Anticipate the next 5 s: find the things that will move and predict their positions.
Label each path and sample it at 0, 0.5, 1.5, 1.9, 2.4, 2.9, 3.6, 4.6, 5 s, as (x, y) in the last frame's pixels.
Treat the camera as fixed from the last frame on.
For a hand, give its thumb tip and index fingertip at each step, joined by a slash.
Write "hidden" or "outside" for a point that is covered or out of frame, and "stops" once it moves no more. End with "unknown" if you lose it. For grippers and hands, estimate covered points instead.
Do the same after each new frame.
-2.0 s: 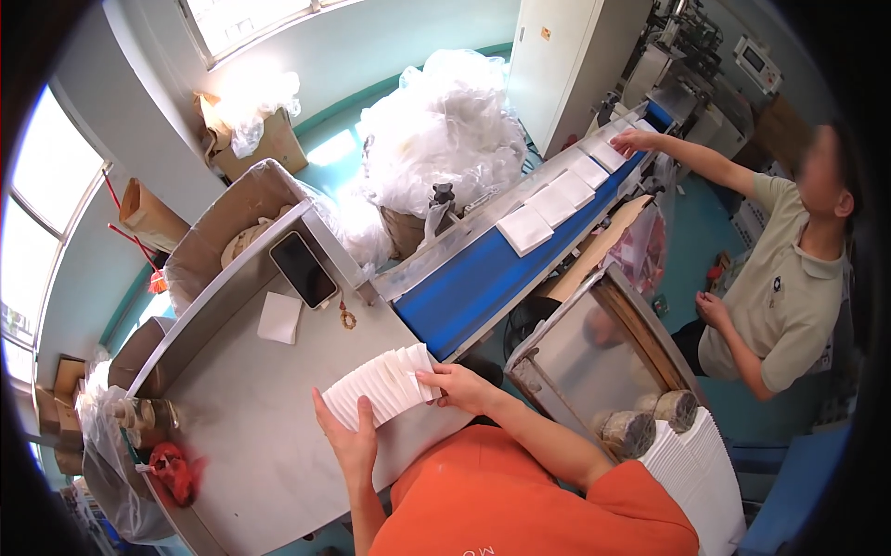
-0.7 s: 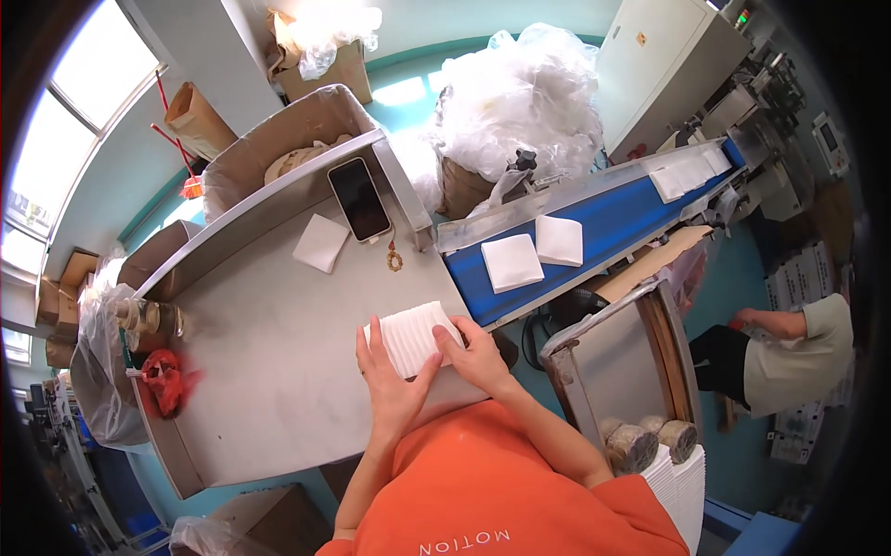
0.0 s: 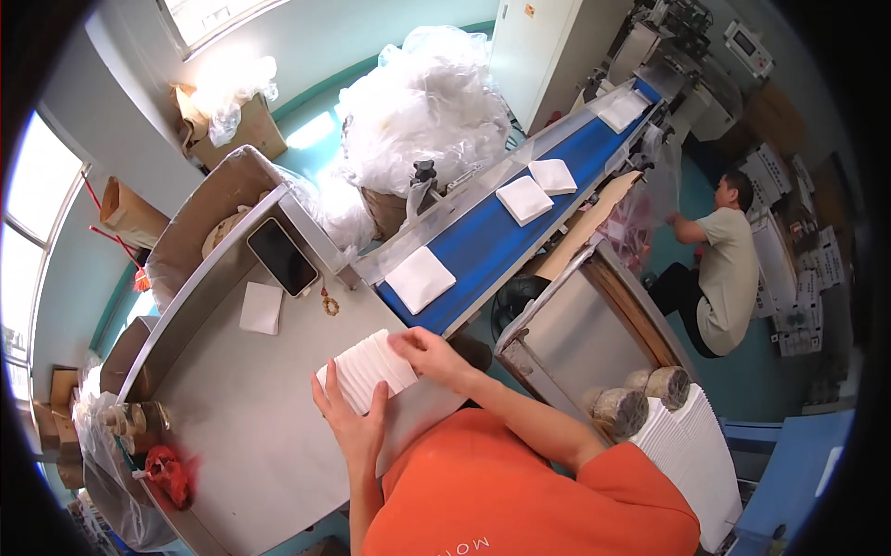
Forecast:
left hand: (385, 387)/(329, 361) (379, 387)/(322, 361) (370, 388)/(324, 373) (375, 381)/(329, 369) (382, 384)/(325, 369) (389, 378)/(334, 364) (384, 378)/(344, 363) (391, 379)/(353, 359) (381, 378)/(354, 360)
right hand: (395, 341)/(396, 346) (395, 342)/(394, 346) (382, 354)/(388, 350) (416, 338)/(409, 340) (403, 352)/(399, 356) (406, 327)/(406, 338) (391, 346)/(391, 346) (424, 330)/(418, 333) (380, 314)/(384, 305)

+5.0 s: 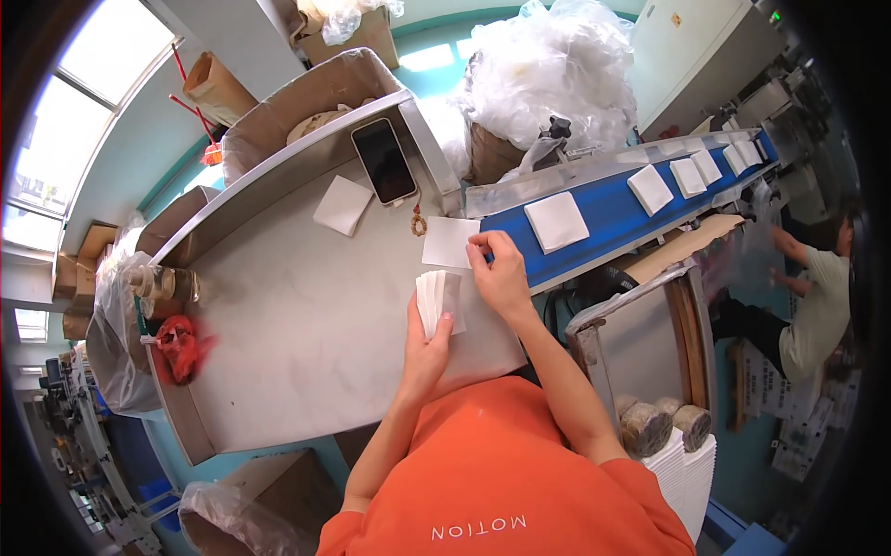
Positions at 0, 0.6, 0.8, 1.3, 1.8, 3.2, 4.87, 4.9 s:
long row of white folded napkins: (670, 470) (670, 470) (670, 470) (670, 470) (670, 470) (680, 527) (682, 537) (681, 538)
left hand: (449, 316)/(425, 288) (447, 316)/(419, 289) (449, 313)/(427, 285) (464, 318)/(437, 287) (450, 312)/(433, 286) (665, 409)/(660, 388) (655, 427)/(648, 397) (655, 423)/(646, 394)
right hand: (469, 252)/(475, 244) (471, 298)/(477, 283) (466, 306)/(477, 281) (494, 281)/(489, 284) (486, 286)/(477, 286) (661, 506)/(674, 510) outside outside

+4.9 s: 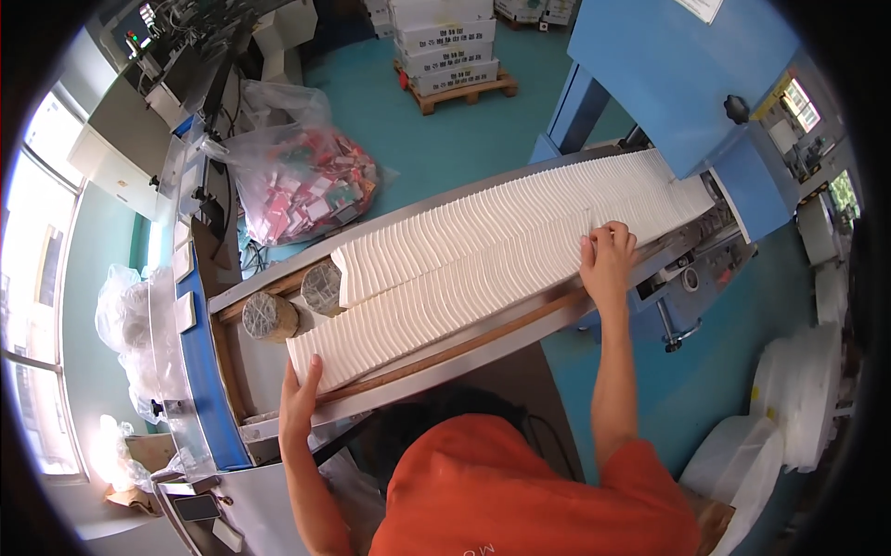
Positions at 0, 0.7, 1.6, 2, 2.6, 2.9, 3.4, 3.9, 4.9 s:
long row of white folded napkins: (452, 299) (326, 346) outside outside outside outside outside outside outside
tape-wrapped cylindrical weight: (270, 317) (270, 317) (270, 317) (270, 317) (462, 286) (538, 275) (308, 306) stops
left hand: (313, 359)/(307, 352) (265, 383)/(249, 352) outside outside outside outside outside outside outside
right hand: (586, 242)/(594, 239) (503, 286)/(516, 249) outside (236, 422)/(216, 398) (443, 302)/(471, 260) (486, 313)/(507, 286) outside outside/(361, 542) (246, 476)/(253, 475)

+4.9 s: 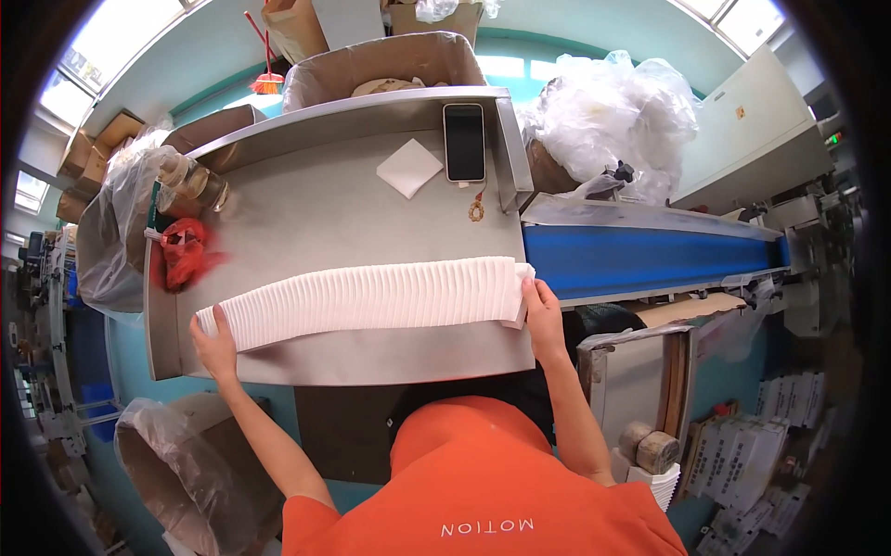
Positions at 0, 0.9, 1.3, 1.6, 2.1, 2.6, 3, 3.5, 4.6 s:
long row of white folded napkins: (369, 297) (378, 296) (388, 293) (388, 291) (380, 293) (384, 293) (382, 293) (386, 290) (385, 297)
left hand: (217, 307)/(197, 318) (231, 302)/(209, 301) (229, 304)/(208, 303) (234, 302)/(212, 299) (237, 303)/(214, 301) (241, 303)/(217, 300) (244, 302)/(221, 298) (245, 302)/(222, 298) (259, 300)/(233, 294)
right hand: (522, 282)/(513, 282) (549, 285)/(540, 285) (528, 301)/(515, 298) (527, 283)/(521, 288) (520, 287)/(515, 288) (523, 293)/(515, 295) (518, 289)/(513, 291) (517, 288)/(509, 290) (553, 280)/(540, 283)

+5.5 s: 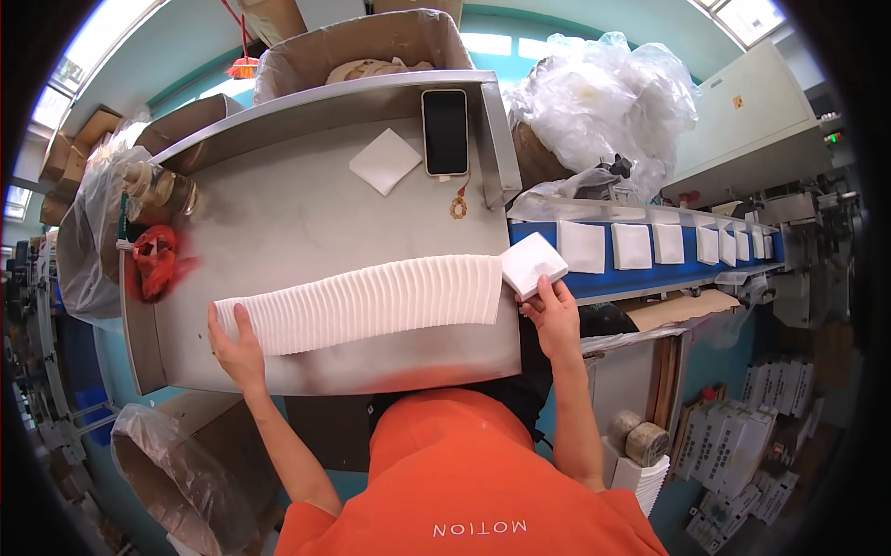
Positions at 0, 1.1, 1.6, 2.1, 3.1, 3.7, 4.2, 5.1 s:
left hand: (237, 308)/(210, 301) (239, 306)/(212, 299) (243, 303)/(215, 297) (244, 303)/(216, 296) (246, 300)/(217, 294) (252, 298)/(222, 291) (257, 295)/(227, 288) (267, 293)/(237, 285)
right hand: (536, 278)/(523, 278) (500, 294)/(492, 293) (490, 274)/(478, 281) (499, 294)/(485, 290) (510, 284)/(503, 276) (507, 291)/(499, 287) (507, 292)/(497, 293) (487, 292)/(478, 293)

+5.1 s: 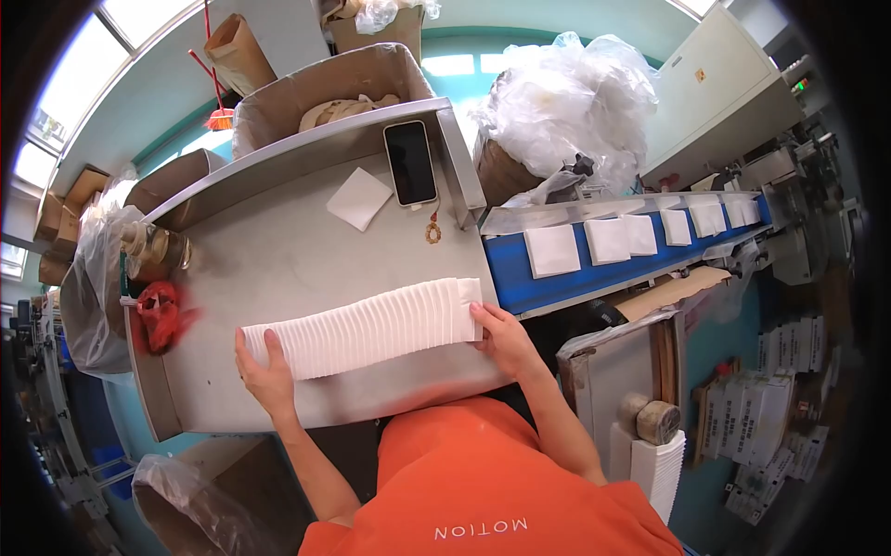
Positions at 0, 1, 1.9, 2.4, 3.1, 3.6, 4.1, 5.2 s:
long row of white folded napkins: (362, 331) (371, 332) (375, 330) (384, 327) (384, 326) (375, 331) (378, 328) (394, 323)
left hand: (267, 335)/(238, 331) (263, 330)/(249, 324) (284, 326)/(259, 314) (289, 324)/(263, 312) (296, 323)/(267, 312) (302, 324)/(270, 312) (307, 323)/(273, 310) (310, 323)/(278, 308)
right hand: (470, 309)/(463, 311) (508, 286)/(498, 290) (476, 299)/(463, 300) (484, 303)/(499, 281) (482, 302)/(469, 303) (470, 304)/(466, 304) (468, 305)/(465, 305) (478, 323)/(471, 315)

